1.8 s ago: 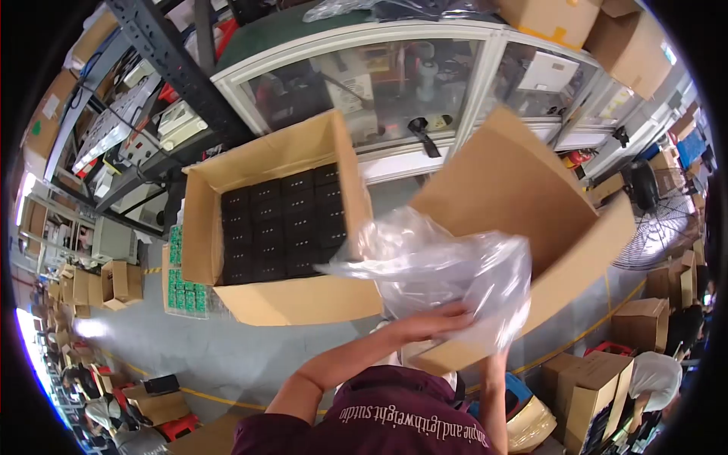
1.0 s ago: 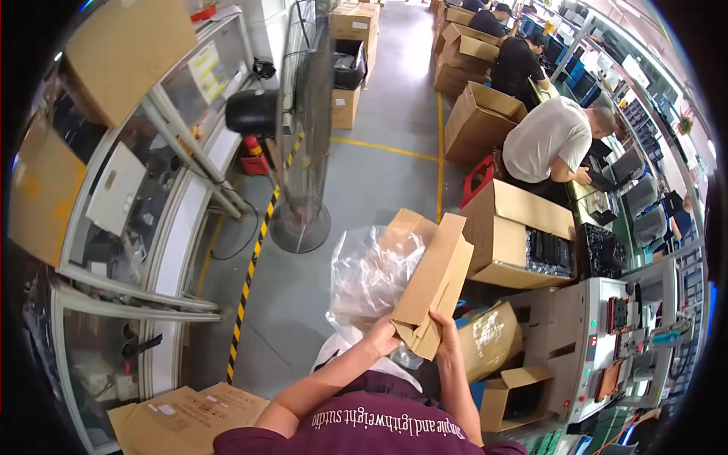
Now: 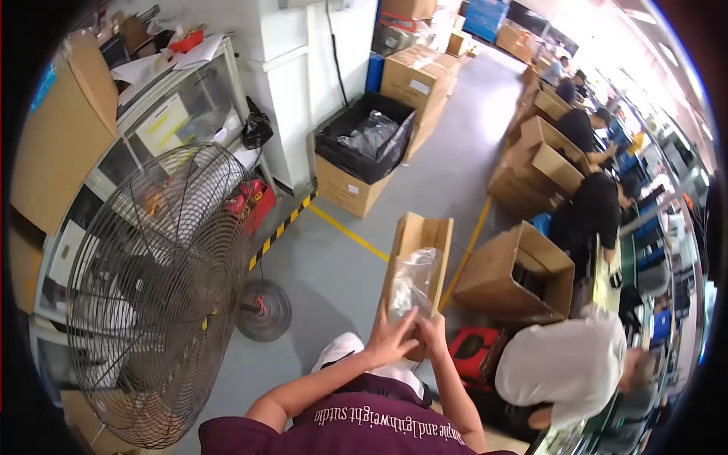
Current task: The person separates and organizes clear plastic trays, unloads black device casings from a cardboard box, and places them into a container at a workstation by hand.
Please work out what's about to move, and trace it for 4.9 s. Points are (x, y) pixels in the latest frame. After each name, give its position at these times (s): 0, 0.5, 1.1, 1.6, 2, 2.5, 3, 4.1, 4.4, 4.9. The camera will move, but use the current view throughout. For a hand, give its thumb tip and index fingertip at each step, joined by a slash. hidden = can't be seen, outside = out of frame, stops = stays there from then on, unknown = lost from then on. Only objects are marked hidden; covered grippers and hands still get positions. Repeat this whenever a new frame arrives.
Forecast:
brown cardboard sheet: (419, 267) (371, 168) (373, 123) (366, 129) hidden hidden hidden hidden hidden hidden
clear plastic sheet: (412, 284) (388, 167) (378, 123) hidden hidden hidden hidden hidden hidden hidden
left hand: (410, 341)/(414, 309) (403, 201)/(395, 174) (320, 226)/(313, 231) (457, 300)/(457, 300) (392, 362)/(391, 364) (349, 428)/(349, 428) outside outside outside (114, 454)/(114, 449)
right hand: (416, 315)/(414, 310) (397, 188)/(388, 189) (383, 126)/(384, 130) (349, 203)/(348, 205) (326, 273)/(327, 274) (293, 372)/(292, 371) outside (110, 454)/(103, 449) (114, 425)/(110, 416) (90, 402)/(87, 395)

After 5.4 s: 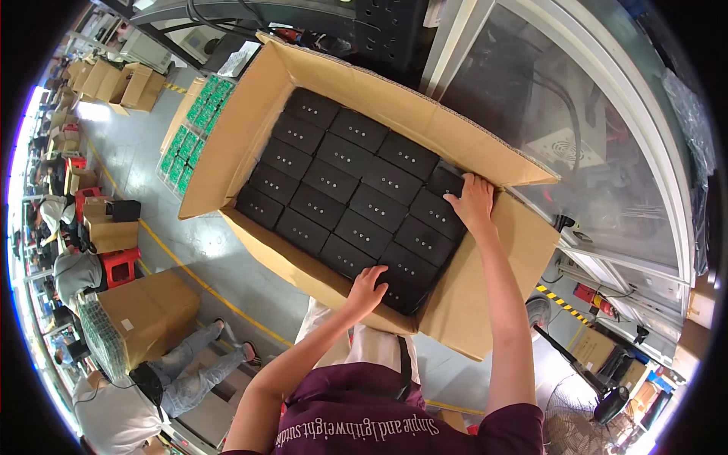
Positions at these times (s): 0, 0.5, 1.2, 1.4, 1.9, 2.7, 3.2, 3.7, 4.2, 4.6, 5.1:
thick stack of black casings: (447, 182) (427, 207) (366, 271) (335, 275) (318, 286) (314, 290) (315, 290) (333, 276) (291, 291) (289, 299) (281, 297)
small stack of black casings: (347, 257) (347, 257) (347, 257) (347, 257) (347, 257) (347, 257) (347, 257) (347, 257) (347, 257) (350, 260) (373, 229)
left hand: (385, 285)/(385, 268) (386, 277)/(385, 254) (360, 263)/(366, 256) (325, 265)/(337, 261) (304, 276)/(319, 272) (302, 281)/(315, 275) (298, 279)/(314, 274) (294, 265)/(316, 245) (267, 286)/(284, 271) (260, 293)/(284, 271) (254, 291)/(279, 269)
right hand: (449, 195)/(466, 179) (430, 222)/(446, 202) (413, 240)/(426, 222) (418, 247)/(432, 223) (419, 258)/(430, 243) (402, 282)/(416, 262) (386, 307)/(402, 278) (327, 291)/(351, 255) (333, 276)/(344, 259) (360, 262)/(382, 262) (372, 246)/(388, 241)

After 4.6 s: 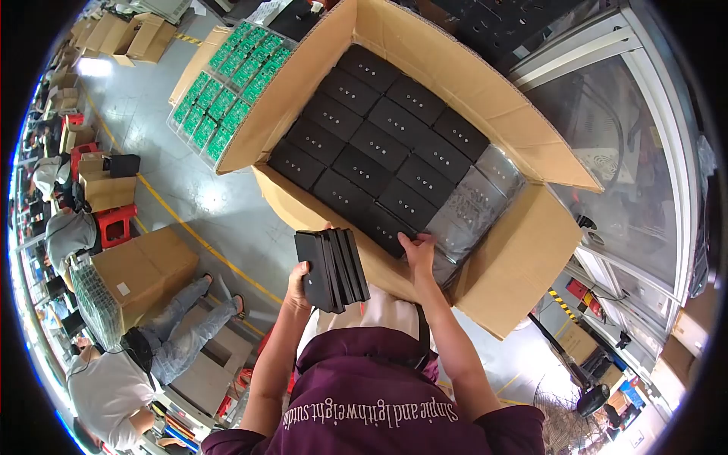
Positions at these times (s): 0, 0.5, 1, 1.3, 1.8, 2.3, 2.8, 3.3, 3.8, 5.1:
thick stack of black casings: (331, 268) (324, 267) (318, 261) (317, 258) (307, 254) (293, 257) (319, 278) (329, 286) (327, 290) (333, 400)
small stack of black casings: (388, 230) (419, 202) (411, 195) (409, 198) (393, 209) (404, 179) (403, 188) (430, 166) (425, 163) hidden
left hand: (307, 262)/(327, 238) (301, 261)/(323, 236) (293, 252)/(316, 229) (291, 248)/(314, 228) (281, 243)/(307, 232) (265, 251)/(289, 226) (292, 277)/(308, 246) (303, 287)/(319, 255) (301, 293)/(313, 261) (323, 414)/(326, 400)
right hand: (400, 233)/(418, 235) (418, 219)/(432, 215) (408, 211)/(435, 202) (401, 219)/(432, 203) (385, 234)/(416, 219) (417, 197)/(436, 178) (407, 207)/(432, 186) (435, 188)/(449, 156) (432, 174)/(454, 143) (348, 294)/(348, 245)

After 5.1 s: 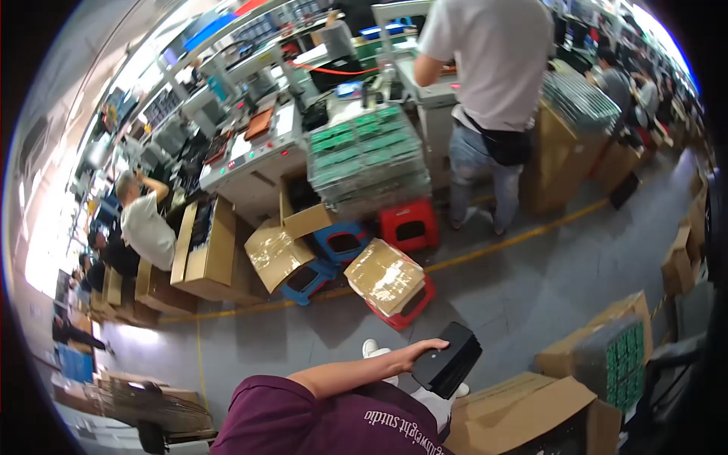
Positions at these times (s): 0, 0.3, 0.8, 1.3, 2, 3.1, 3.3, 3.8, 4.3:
thick stack of black casings: (447, 359) (321, 313) (239, 291) (238, 239) (283, 197) (286, 188) stops
small stack of black casings: hidden (433, 323) (280, 209) (292, 199) (301, 186) hidden hidden hidden hidden
left hand: (445, 343)/(453, 354) (315, 302)/(332, 307) (228, 296)/(241, 290) (228, 248)/(241, 246) (279, 199)/(287, 202) (311, 196)/(312, 188) (310, 201)/(313, 194) (303, 203)/(307, 198) (306, 180)/(309, 179)
right hand: (537, 452)/outside (422, 327)/(437, 321) (274, 221)/(292, 201) (296, 205)/(300, 187) (298, 184)/(295, 197) (320, 191)/(324, 199) (318, 181)/(325, 189) (304, 188)/(311, 184) (304, 190)/(310, 185)

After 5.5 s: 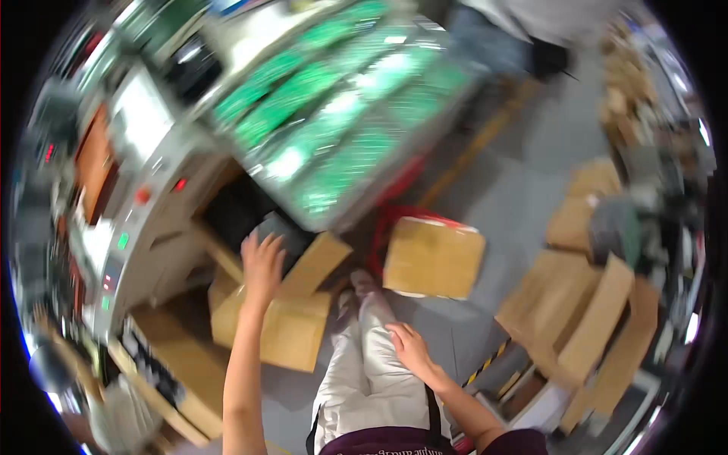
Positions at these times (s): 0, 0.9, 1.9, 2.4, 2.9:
left hand: (280, 253)/(278, 240) (602, 342)/(606, 338) (622, 314)/(623, 310) (610, 311)/(614, 311) (612, 317)/(611, 326)
right hand: (393, 334)/(389, 326) (596, 379)/(593, 377) (605, 327)/(596, 329) (608, 318)/(597, 325) (611, 328)/(604, 331)

